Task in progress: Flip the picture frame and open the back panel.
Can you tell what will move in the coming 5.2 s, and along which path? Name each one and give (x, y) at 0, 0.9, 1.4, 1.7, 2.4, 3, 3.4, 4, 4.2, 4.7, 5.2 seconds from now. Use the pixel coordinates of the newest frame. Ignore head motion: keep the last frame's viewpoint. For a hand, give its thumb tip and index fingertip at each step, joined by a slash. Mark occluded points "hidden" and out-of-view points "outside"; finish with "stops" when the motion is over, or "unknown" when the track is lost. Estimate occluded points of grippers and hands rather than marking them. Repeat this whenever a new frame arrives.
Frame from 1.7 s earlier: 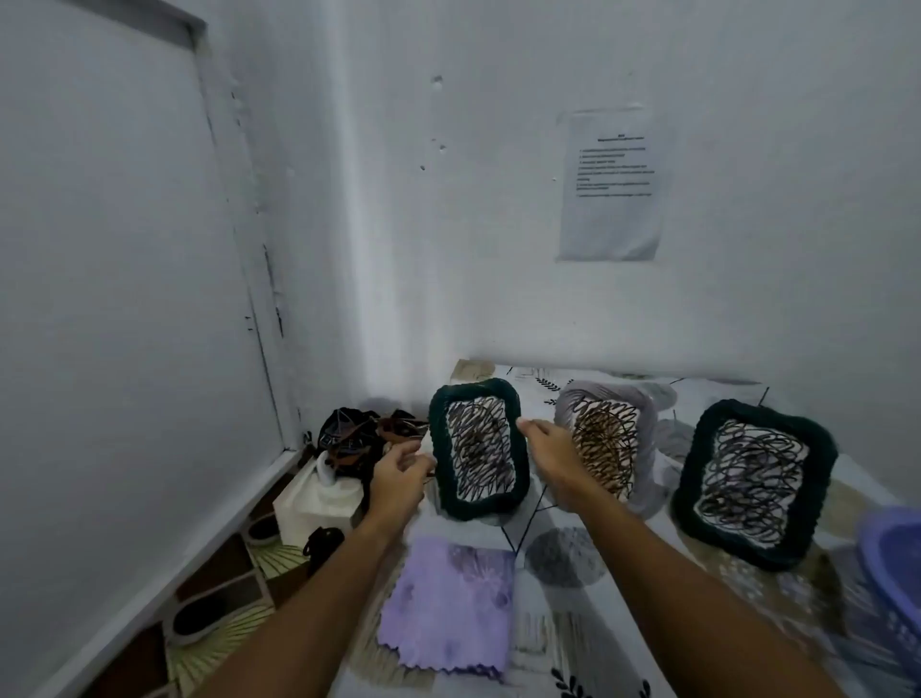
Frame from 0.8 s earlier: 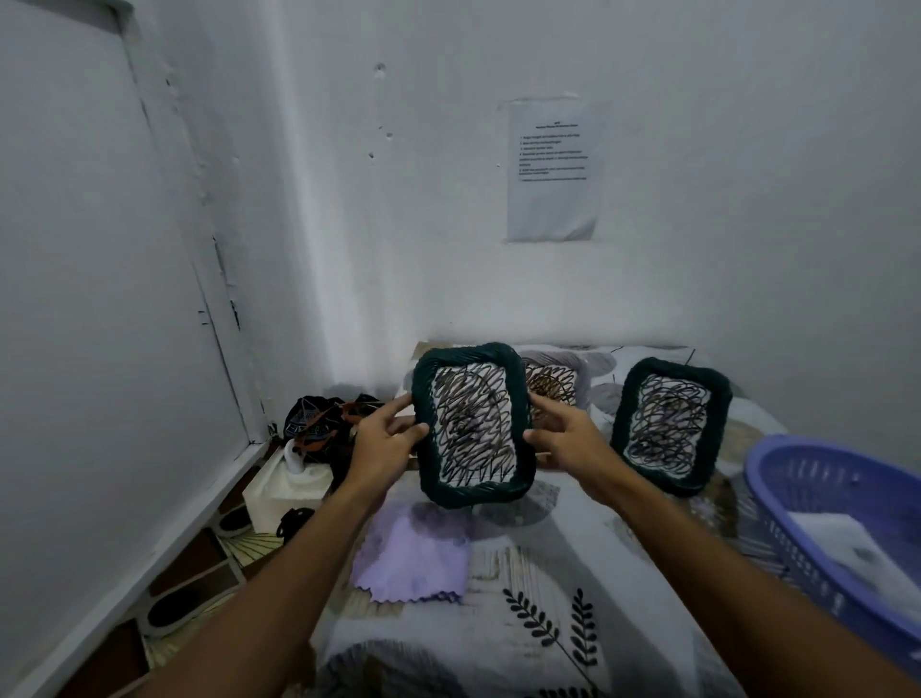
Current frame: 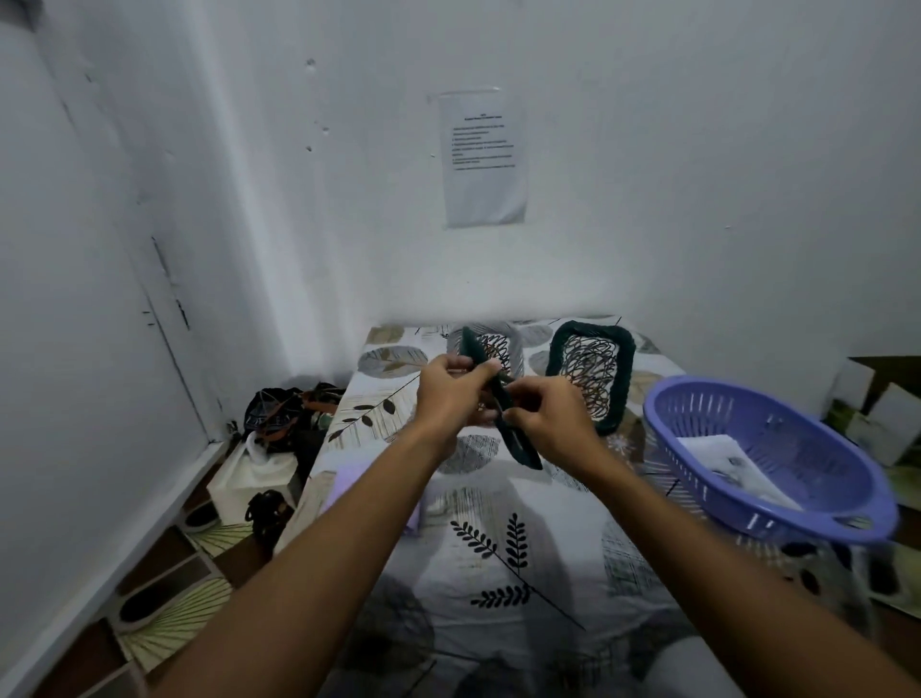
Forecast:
green woven picture frame: (501, 400) (500, 476) (499, 491) (497, 494) (499, 499) (499, 499) (497, 494) (495, 486) stops
brown cardboard back panel: hidden (500, 473) (500, 487) (498, 489) (499, 495) (499, 494) (497, 490) stops
left hand: (495, 365)/(476, 366) (443, 451)/(449, 447) (442, 468)/(447, 470) (439, 468)/(447, 472) (463, 445)/(455, 450) (461, 445)/(454, 453) (493, 467)/(463, 452) (494, 514)/(458, 470) (492, 523)/(449, 478) (467, 527)/(446, 503) (462, 523)/(445, 499)
right hand: (503, 411)/(497, 391) (543, 455)/(532, 462) (553, 478)/(536, 477) (550, 476)/(539, 482) (512, 441)/(519, 449) (520, 443)/(525, 456) (496, 460)/(525, 459) (508, 512)/(541, 503) (515, 521)/(548, 512) (530, 517)/(546, 513) (541, 516)/(549, 517)

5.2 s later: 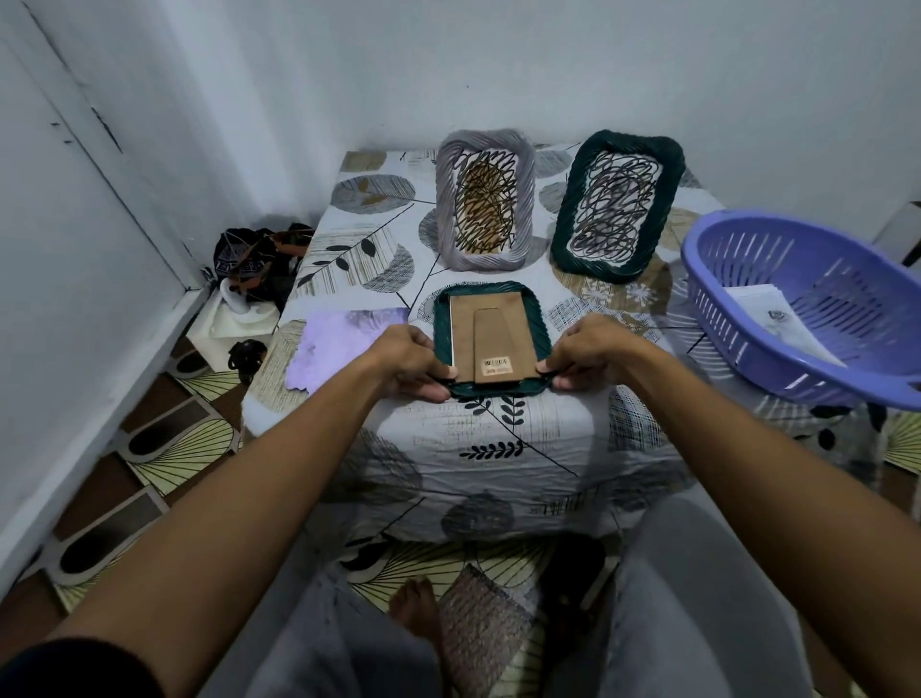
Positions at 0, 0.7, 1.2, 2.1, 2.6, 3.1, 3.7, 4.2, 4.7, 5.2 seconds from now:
green woven picture frame: (491, 340) (494, 339) (483, 341) (488, 336) (488, 336) (483, 343) (458, 346) (455, 345) (455, 345) (459, 352)
brown cardboard back panel: (491, 337) (494, 336) (483, 338) (485, 329) (485, 329) (483, 339) (457, 342) (453, 340) (454, 334) (455, 327)
lilac cloth: (343, 347) (343, 347) (343, 347) (350, 325) (348, 310) (342, 314) stops
left hand: (452, 378)/(433, 352) (442, 286)/(434, 312) (431, 294)/(422, 318) (344, 363)/(358, 327) (362, 346)/(359, 305) (452, 323)/(434, 306) (420, 306)/(411, 307) (410, 305)/(408, 312) (407, 301)/(411, 307) (455, 308)/(434, 313)
right hand: (543, 372)/(552, 373) (540, 318)/(550, 331) (518, 323)/(533, 332) (371, 354)/(365, 321) (379, 336)/(380, 310) (522, 312)/(540, 322) (489, 322)/(509, 348) (463, 333)/(470, 325) (474, 331)/(473, 326) (475, 325)/(478, 325)

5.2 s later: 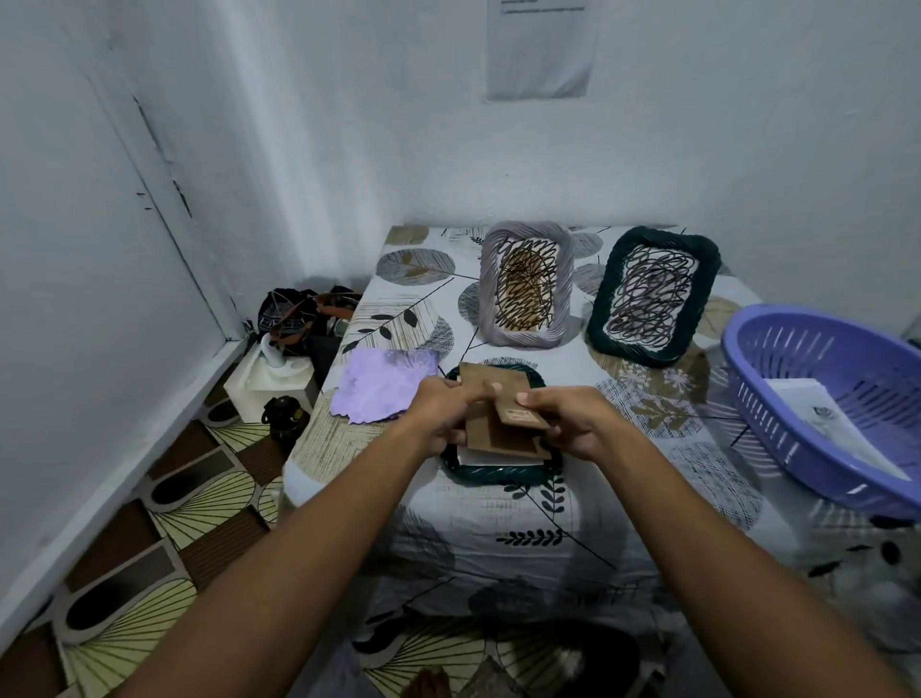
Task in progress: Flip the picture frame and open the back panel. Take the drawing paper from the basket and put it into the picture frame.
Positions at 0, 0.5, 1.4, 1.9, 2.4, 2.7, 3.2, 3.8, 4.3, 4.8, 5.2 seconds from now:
brown cardboard back panel: (501, 410) (502, 393) (614, 413) (619, 420) (612, 424) (607, 411) stops
plain white paper insert: (489, 459) (489, 459) (489, 459) (489, 459) (489, 459) (489, 459) (507, 433) (504, 427) (503, 422) (501, 440) (499, 441)
left hand: (498, 388)/(477, 391) (497, 400)/(477, 376) (562, 493)/(559, 409) (563, 496)/(565, 415) (563, 493)/(566, 410) (523, 450)/(508, 398) (494, 463)/(483, 419) (492, 465)/(483, 418) (491, 463)/(483, 415) (489, 438)/(476, 405) (492, 455)/(476, 415)
right hand: (516, 405)/(519, 405) (514, 397)/(537, 376) (621, 421)/(625, 402) (620, 425)/(628, 408) (611, 427)/(641, 423) (569, 402)/(574, 407) (547, 416)/(544, 418) (526, 425)/(535, 416) (534, 426)/(539, 424) (545, 418)/(542, 415) (527, 425)/(543, 435)

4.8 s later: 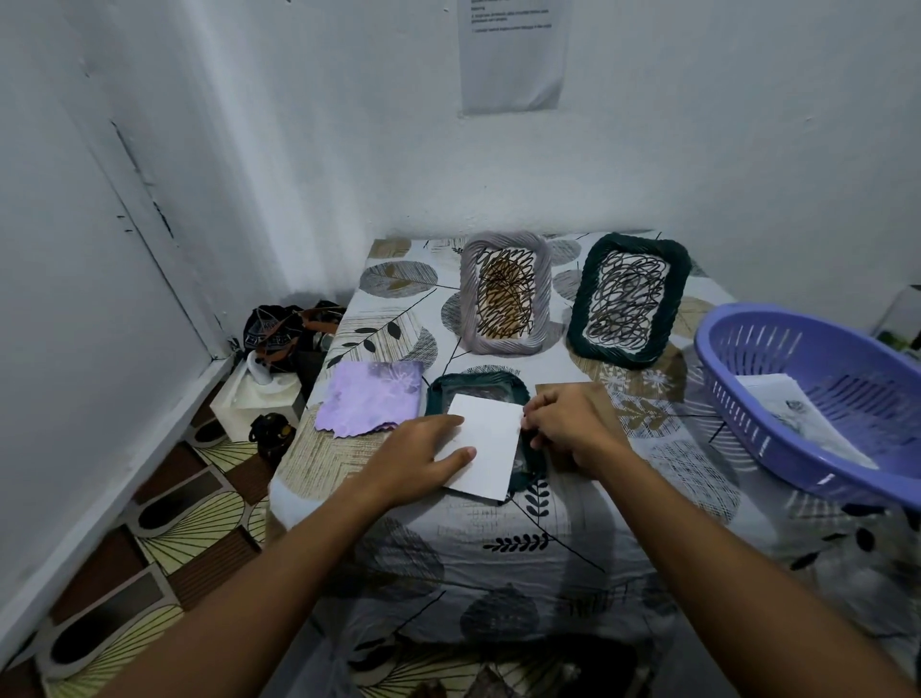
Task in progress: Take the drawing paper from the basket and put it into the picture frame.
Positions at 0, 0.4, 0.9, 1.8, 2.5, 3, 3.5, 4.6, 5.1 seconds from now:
plain white paper insert: (481, 448) (480, 448) (482, 444) (543, 413) (698, 422) (707, 423) (704, 434) stops
drawing paper with sketch: (800, 417) (800, 417) (800, 417) (800, 417) (800, 417) (800, 417) (795, 421) (783, 402) (787, 356)
purple plastic basket: (819, 404) (819, 404) (819, 404) (819, 404) (871, 400) (849, 400) (819, 407) stops
left hand: (472, 446)/(460, 414) (475, 463)/(460, 423) (472, 471)/(463, 432) (507, 413)/(499, 385) (667, 426)/(666, 403) (687, 424)/(687, 405) (709, 349)/(691, 352) (738, 353)/(709, 335) (770, 313)/(796, 327)
right hand: (528, 424)/(524, 421) (511, 432)/(526, 441) (508, 441)/(524, 437) (572, 399)/(576, 393) (758, 381)/(756, 387) (743, 389)/(746, 392) (811, 377)/(814, 383) (808, 393)/(825, 391) (785, 340)/(763, 345)

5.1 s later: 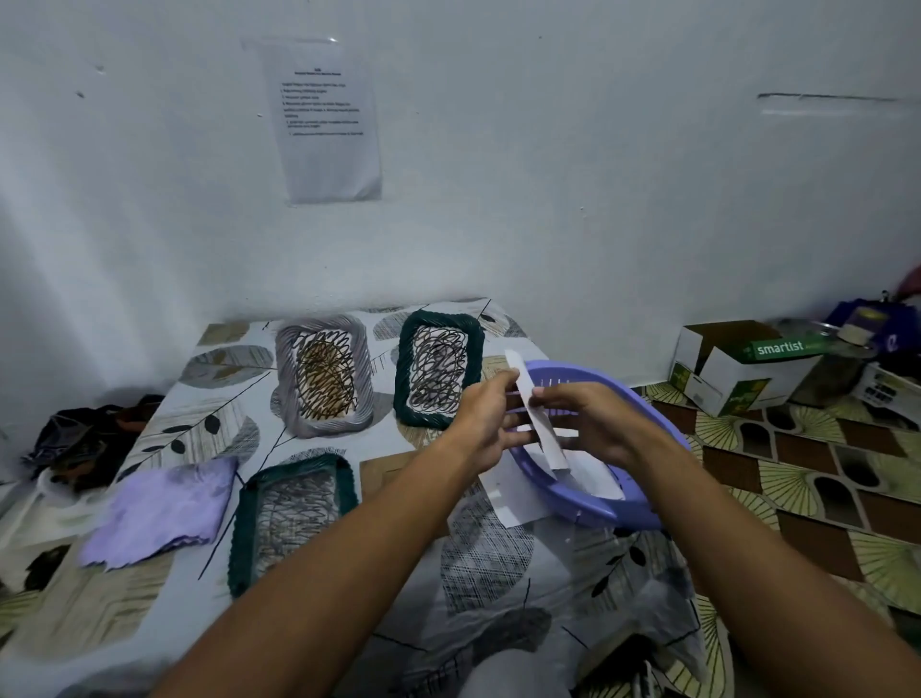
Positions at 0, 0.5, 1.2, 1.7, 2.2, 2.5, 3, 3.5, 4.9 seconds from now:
drawing paper with sketch: (537, 410) (456, 411) (312, 496) (303, 506) (294, 513) (291, 517) stops
left hand: (518, 375)/(538, 385) (429, 397)/(435, 391) (250, 507)/(246, 491) (253, 603)/(251, 498) (233, 605)/(251, 488) (245, 601)/(266, 507) (246, 597)/(264, 512) (261, 571)/(264, 513) (276, 559)/(280, 493)
right hand: (531, 397)/(521, 402) (478, 393)/(468, 383) (338, 489)/(337, 477) (327, 503)/(331, 494) (325, 505)/(331, 493) (326, 504)/(334, 488) (314, 515)/(318, 483) (316, 554)/(316, 488) (319, 556)/(317, 485)

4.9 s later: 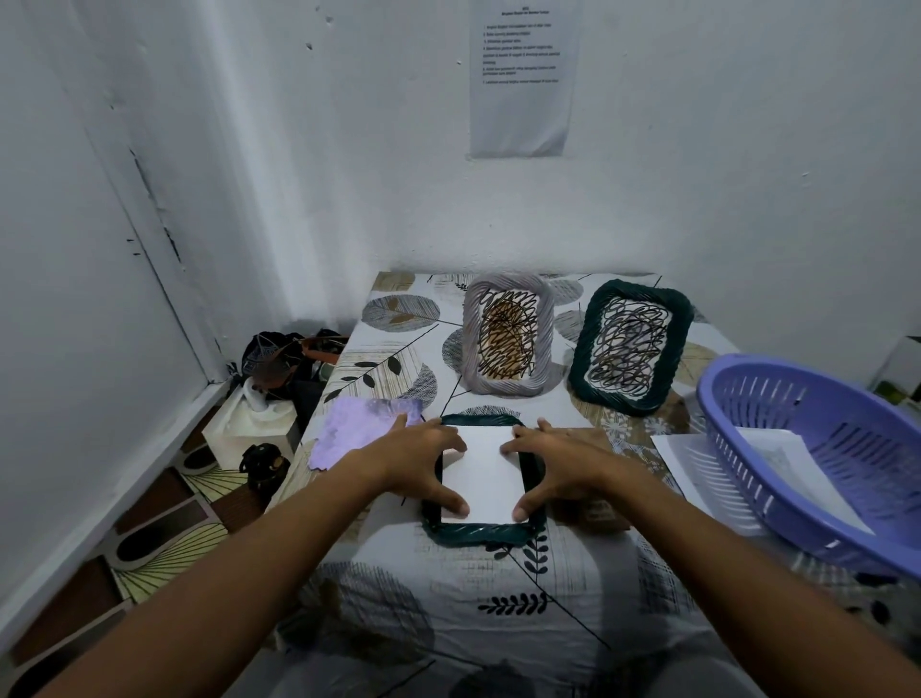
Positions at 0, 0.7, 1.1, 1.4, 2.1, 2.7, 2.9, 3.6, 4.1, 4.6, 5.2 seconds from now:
brown cardboard back panel: (591, 481) (590, 479) (595, 477) (595, 472) (507, 460) (481, 467) stops
drawing paper with sketch: (484, 474) (481, 506) stops
left hand: (470, 506)/(466, 443) (575, 529)/(562, 456) (595, 533)/(569, 465) (590, 529)/(562, 439) (481, 465)/(470, 442) (454, 477)/(439, 454) (454, 473)/(440, 453) (459, 515)/(464, 455) (443, 530)/(462, 443) (427, 546)/(460, 445) (434, 542)/(459, 443)
right hand: (509, 514)/(498, 442) (604, 452)/(600, 462) (609, 462)/(607, 445) (595, 480)/(590, 459) (518, 470)/(513, 444) (491, 478)/(487, 454) (491, 477)/(487, 453) stops

